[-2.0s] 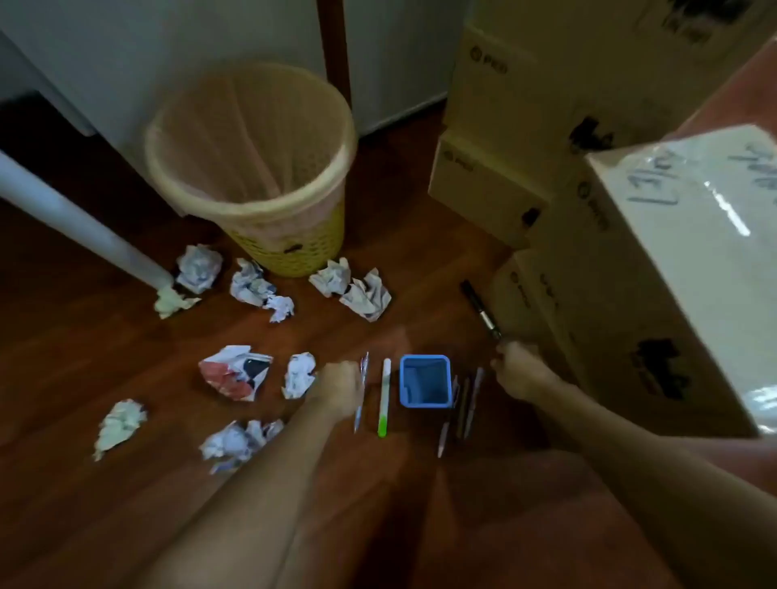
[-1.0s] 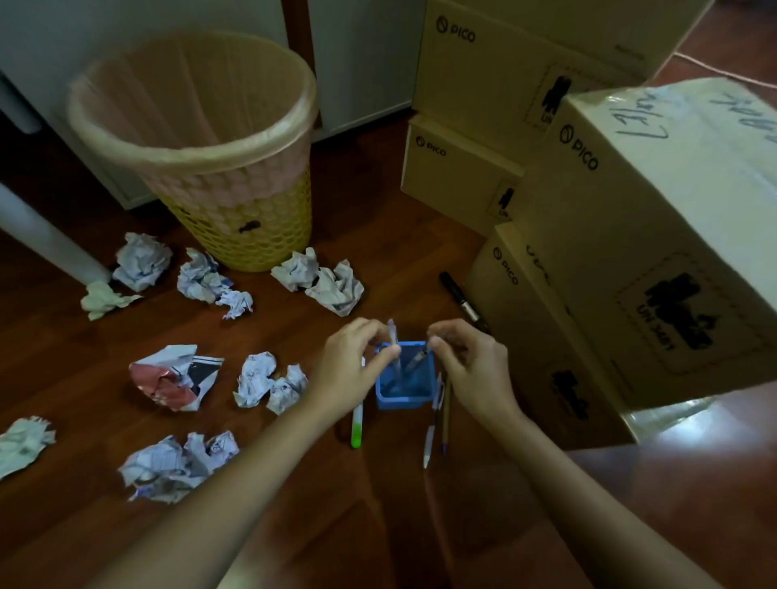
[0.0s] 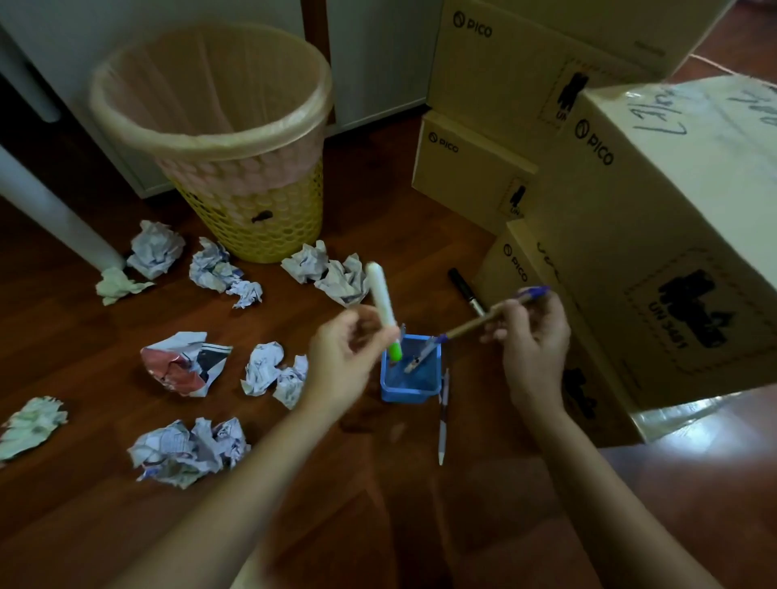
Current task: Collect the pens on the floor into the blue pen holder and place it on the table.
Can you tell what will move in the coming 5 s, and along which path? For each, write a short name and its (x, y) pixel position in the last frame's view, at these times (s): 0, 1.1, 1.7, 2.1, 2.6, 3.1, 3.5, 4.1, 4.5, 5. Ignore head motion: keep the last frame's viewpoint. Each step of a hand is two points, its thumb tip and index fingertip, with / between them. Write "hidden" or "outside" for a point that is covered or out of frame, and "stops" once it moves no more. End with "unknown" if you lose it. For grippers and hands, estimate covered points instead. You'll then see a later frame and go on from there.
blue pen holder: (410, 370) (383, 322) (380, 326) (380, 326) (383, 327) (382, 168) hidden hidden hidden hidden
brown pen with blue cap: (486, 318) (400, 297) (400, 297) (400, 297) hidden hidden hidden hidden hidden hidden
white pen with dark grip: (443, 417) (443, 417) (401, 443) (351, 291) outside stops
black marker: (467, 294) (467, 294) (458, 320) (407, 325) (399, 314) (399, 314) (399, 314) (399, 314) (399, 314) hidden
left hand: (398, 332)/(391, 323) (385, 327)/(378, 310) (418, 446)/(419, 449) (350, 285)/(346, 289) (361, 317)/(360, 296) (338, 156)/(337, 152) unknown
right hand: (512, 299)/(509, 297) (450, 302)/(450, 284) (477, 325)/(477, 313) (418, 321)/(416, 303) (411, 307)/(395, 303) (419, 153)/(397, 141) unknown

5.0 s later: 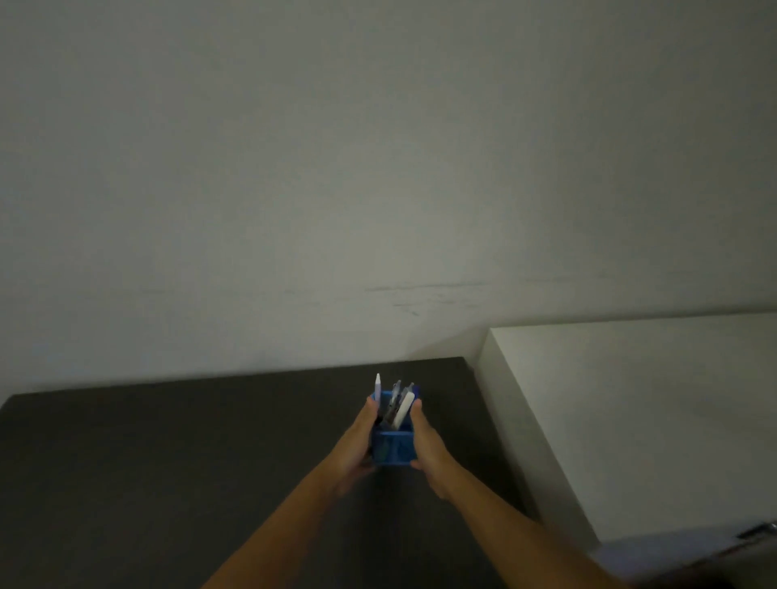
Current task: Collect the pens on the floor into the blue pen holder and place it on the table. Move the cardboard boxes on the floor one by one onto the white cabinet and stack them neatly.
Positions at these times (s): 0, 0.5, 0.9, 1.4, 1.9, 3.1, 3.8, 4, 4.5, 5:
blue pen holder: (393, 432) (388, 364) (387, 355) (399, 380) hidden hidden hidden hidden hidden hidden
left hand: (377, 407)/(399, 412) (382, 351)/(387, 352) (375, 338)/(380, 350) (459, 385)/(429, 385) outside outside outside unknown
right hand: (414, 404)/(395, 414) (403, 361)/(392, 366) (408, 344)/(401, 355) (569, 411)/(557, 415) outside outside unknown

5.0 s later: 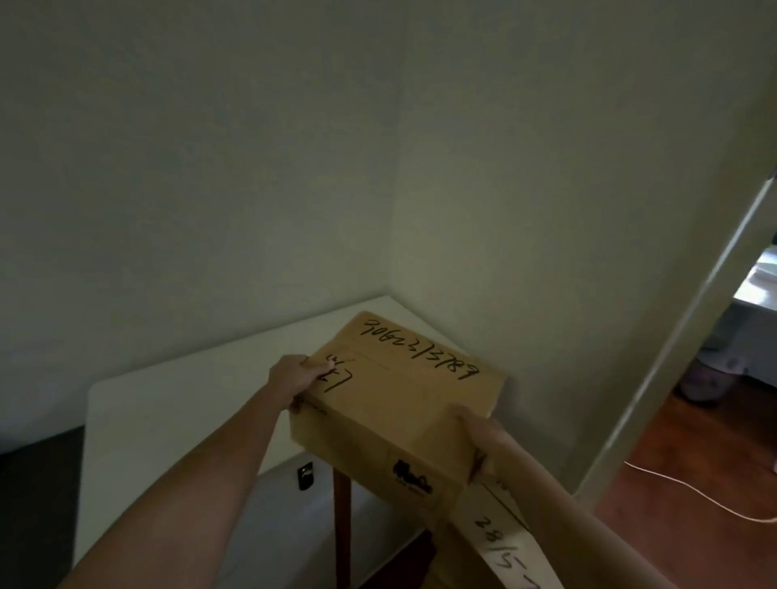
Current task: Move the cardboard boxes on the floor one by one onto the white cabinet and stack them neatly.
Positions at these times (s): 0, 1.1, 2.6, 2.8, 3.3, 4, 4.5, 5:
cardboard box with clear tape: (398, 407) (403, 288) hidden hidden hidden (407, 295) stops
cardboard box marked 34/57: hidden hidden outside outside outside outside (401, 418) (350, 373)
left hand: (338, 360)/(320, 368) (387, 286)/(365, 282) outside outside outside (700, 515)/(637, 491) (341, 394)/(311, 389) (315, 330)/(248, 342)
right hand: (455, 406)/(463, 419) (428, 288)/(425, 297) outside outside outside outside (477, 399)/(482, 428) (390, 360)/(403, 370)

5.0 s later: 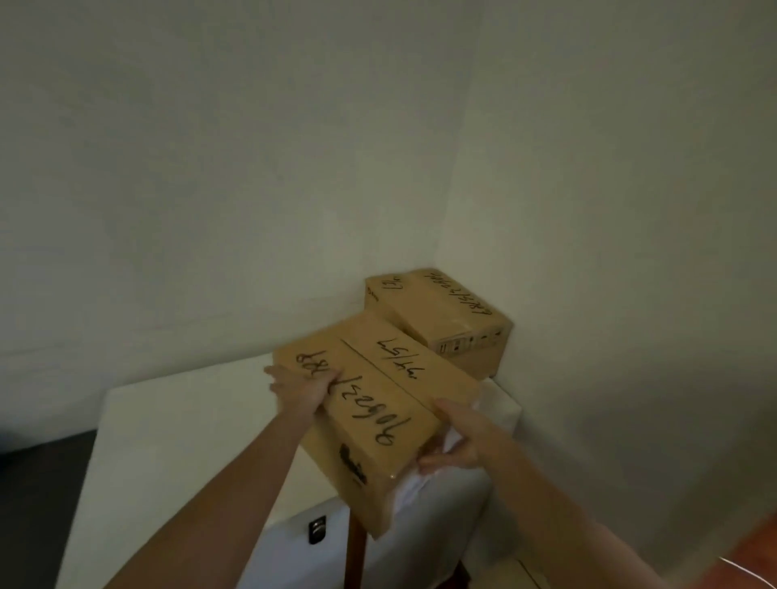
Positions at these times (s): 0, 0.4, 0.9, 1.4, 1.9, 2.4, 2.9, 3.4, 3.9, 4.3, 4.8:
cardboard box marked 34/57: (376, 407) (351, 352) (338, 340) (351, 346) stops
cardboard box marked 28/57: outside outside outside outside outside (545, 551) (306, 498) (251, 446) (233, 383) (229, 376) (208, 375)
left hand: (343, 363)/(269, 366) (336, 342)/(315, 347) (410, 395)/(389, 368) outside/(484, 544) outside/(494, 578) (504, 554)/(465, 523) (177, 542)/(149, 534) (212, 469)/(164, 442) (182, 355)/(164, 365) (184, 338)/(140, 348) (429, 522)/(428, 507)
right hand: (427, 411)/(439, 423) (376, 342)/(371, 361) (487, 443)/(485, 472) outside outside outside (386, 507)/(396, 507) (290, 503)/(317, 408) (236, 408)/(263, 353) (242, 386)/(267, 345) (505, 576)/outside

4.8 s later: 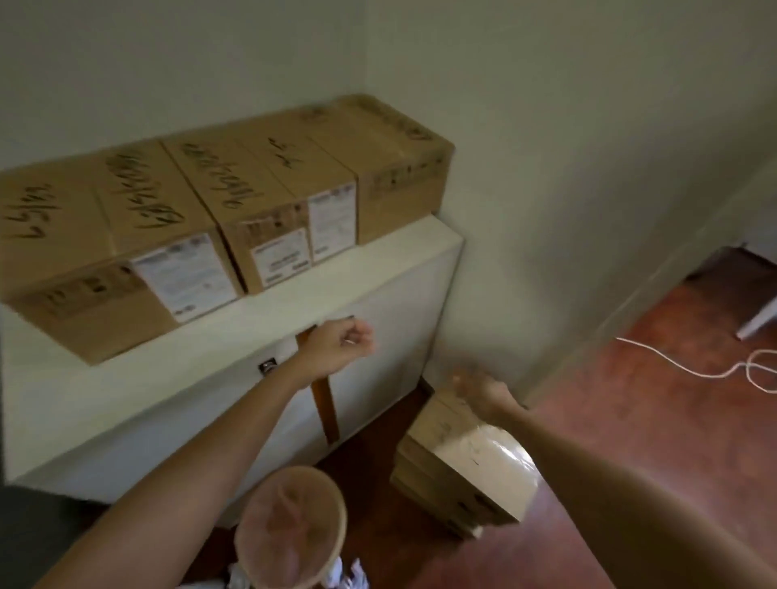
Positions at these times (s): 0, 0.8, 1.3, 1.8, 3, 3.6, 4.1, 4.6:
cardboard box marked 21/57: (474, 452) (492, 442) (531, 396) (474, 213) (388, 57) (395, 56) stops
cardboard box marked 44/57: (437, 483) (437, 483) (437, 483) (437, 483) (437, 483) (437, 483) (437, 483) (468, 453)
left hand: (372, 347)/(371, 336) (444, 427)/(424, 421) (466, 378)/(435, 372) (359, 143)/(327, 146) (335, 28)/(309, 22) (391, 115)/(377, 118) (445, 406)/(423, 399) (439, 429)/(414, 425)
right hand: (447, 378)/(460, 389) (533, 461)/(531, 472) (591, 411)/(578, 421) (579, 219)/(559, 251) (404, 65)/(420, 59) (506, 217)/(533, 187) (552, 467)/(571, 457) (505, 467)/(508, 488)

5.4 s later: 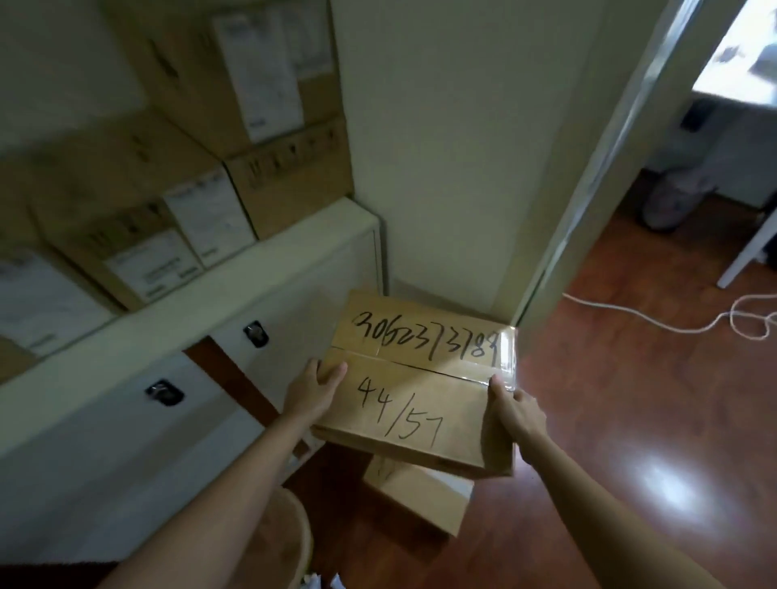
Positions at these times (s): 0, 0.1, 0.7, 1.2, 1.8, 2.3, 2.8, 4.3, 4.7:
cardboard box marked 44/57: (419, 383) (410, 356) (148, 177) (35, 120) (29, 66) (44, 68) (43, 80) stops
cardboard box with white tape: (419, 492) (419, 492) (419, 492) (419, 492) (419, 492) (419, 492) (419, 492) (410, 414) (379, 334)
left hand: (347, 358)/(327, 363) (327, 333)/(307, 333) outside outside outside outside (152, 257)/(157, 270) (353, 409)/(344, 401) (262, 316)/(243, 293)
right hand: (494, 372)/(496, 395) (501, 341)/(502, 363) (306, 68)/(349, 145) outside/(119, 45) outside (2, 75)/outside (342, 304)/(389, 271) (460, 428)/(472, 434) (495, 304)/(510, 309)

